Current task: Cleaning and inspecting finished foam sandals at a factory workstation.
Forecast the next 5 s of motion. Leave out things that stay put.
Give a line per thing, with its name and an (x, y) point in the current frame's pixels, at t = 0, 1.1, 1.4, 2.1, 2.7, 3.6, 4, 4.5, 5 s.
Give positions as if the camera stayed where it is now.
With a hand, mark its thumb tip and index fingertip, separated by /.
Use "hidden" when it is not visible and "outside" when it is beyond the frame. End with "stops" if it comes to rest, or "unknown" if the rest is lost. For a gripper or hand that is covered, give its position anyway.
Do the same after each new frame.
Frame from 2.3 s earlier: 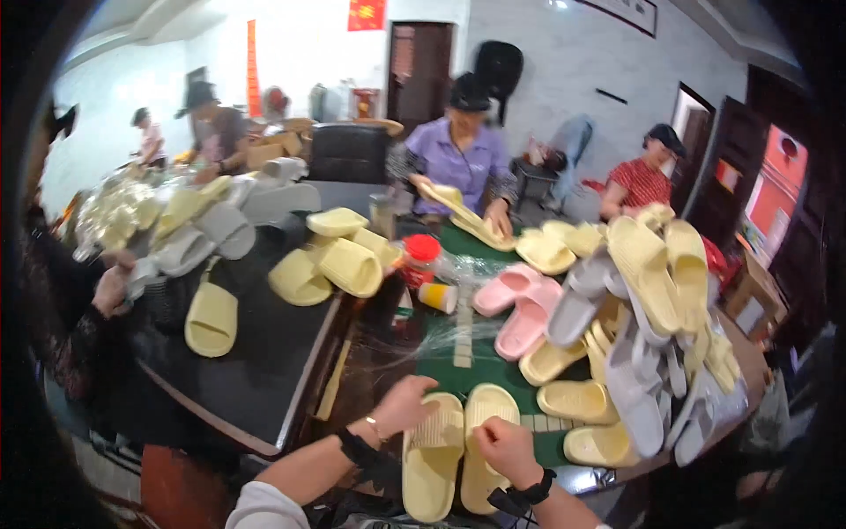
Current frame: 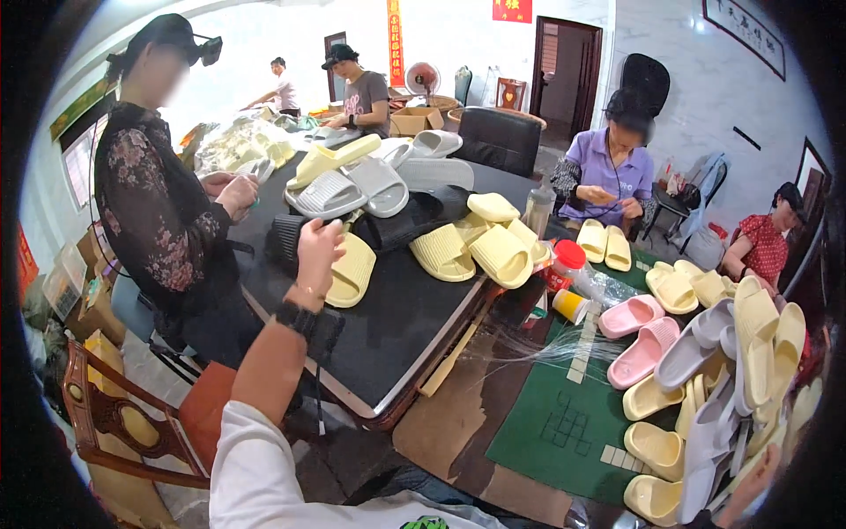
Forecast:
light gray foam sandal: (328, 196) (568, 352) (579, 407) (569, 430) (571, 450) (571, 450) (571, 450) (566, 458) (565, 460)
light gray foam sandal: (378, 184) (565, 478) (526, 451) (521, 450) (512, 446) (512, 446) (507, 444) (520, 452) (517, 450)
left hand: (337, 221)/(328, 219) (458, 319)/(495, 310) (528, 365)/(525, 366) (502, 461)/(515, 416) (509, 453)/(525, 446) (507, 461)/(515, 458) (480, 446)/(491, 416) (499, 463)/(509, 428) (502, 372)/(503, 364)
right hand: (764, 457)/(771, 448) (692, 423)/(691, 397) (644, 438)/(637, 430) (589, 483)/(593, 490) (567, 481)/(573, 475) (539, 471)/(544, 472) (532, 481)/(537, 482) (580, 470)/(600, 447) (581, 475)/(599, 453)

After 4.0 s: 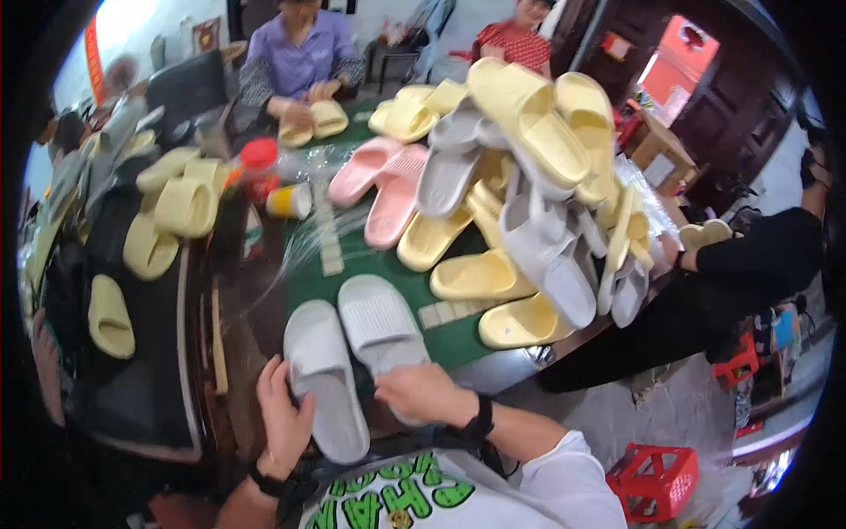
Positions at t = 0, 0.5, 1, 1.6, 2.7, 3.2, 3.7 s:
thin clear plastic tie: hidden hidden hidden (277, 276) (313, 312) (375, 394) (387, 407)
left hand: (307, 397)/(286, 365) (335, 401)/(310, 364) (273, 311)/(267, 302) (281, 299)/(279, 299) (307, 322)/(303, 309) (359, 404)/(366, 397) (341, 428)/(347, 420)
right hand: (382, 393)/(390, 388) (423, 348)/(422, 314) (429, 351)/(427, 319) (390, 328)/(386, 290) (426, 387)/(426, 383) (392, 399)/(391, 391) (434, 403)/(432, 394)

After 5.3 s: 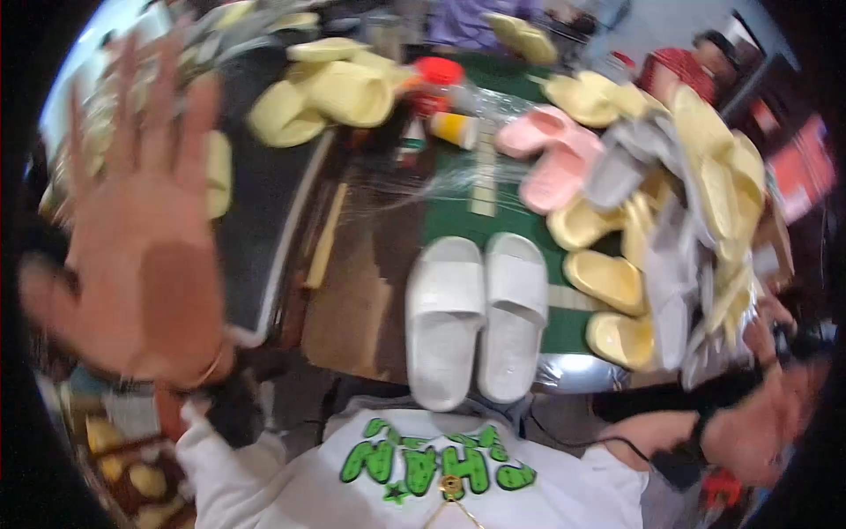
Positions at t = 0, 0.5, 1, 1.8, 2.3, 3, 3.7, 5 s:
thin clear plastic tie: hidden hidden hidden hidden (443, 281) (474, 319) (460, 259) (487, 266)

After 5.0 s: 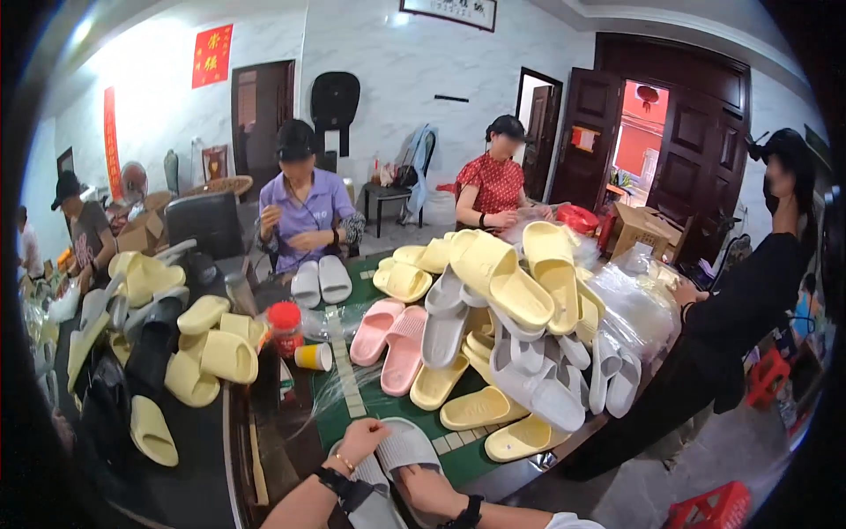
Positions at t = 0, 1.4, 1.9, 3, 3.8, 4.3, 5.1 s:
thin clear plastic tie: (394, 440) (375, 428) (375, 432) stops
left hand: (391, 431)/(385, 432) (366, 434)/(371, 431) (364, 433)/(368, 429) (364, 434)/(369, 430) (370, 436)/(373, 433) stops
right hand: (400, 484)/(403, 473) (388, 431)/(385, 430) (385, 433)/(386, 433) (387, 434)/(387, 434) (385, 435)/(386, 434) (385, 433)/(386, 433) (379, 439)/(381, 437)

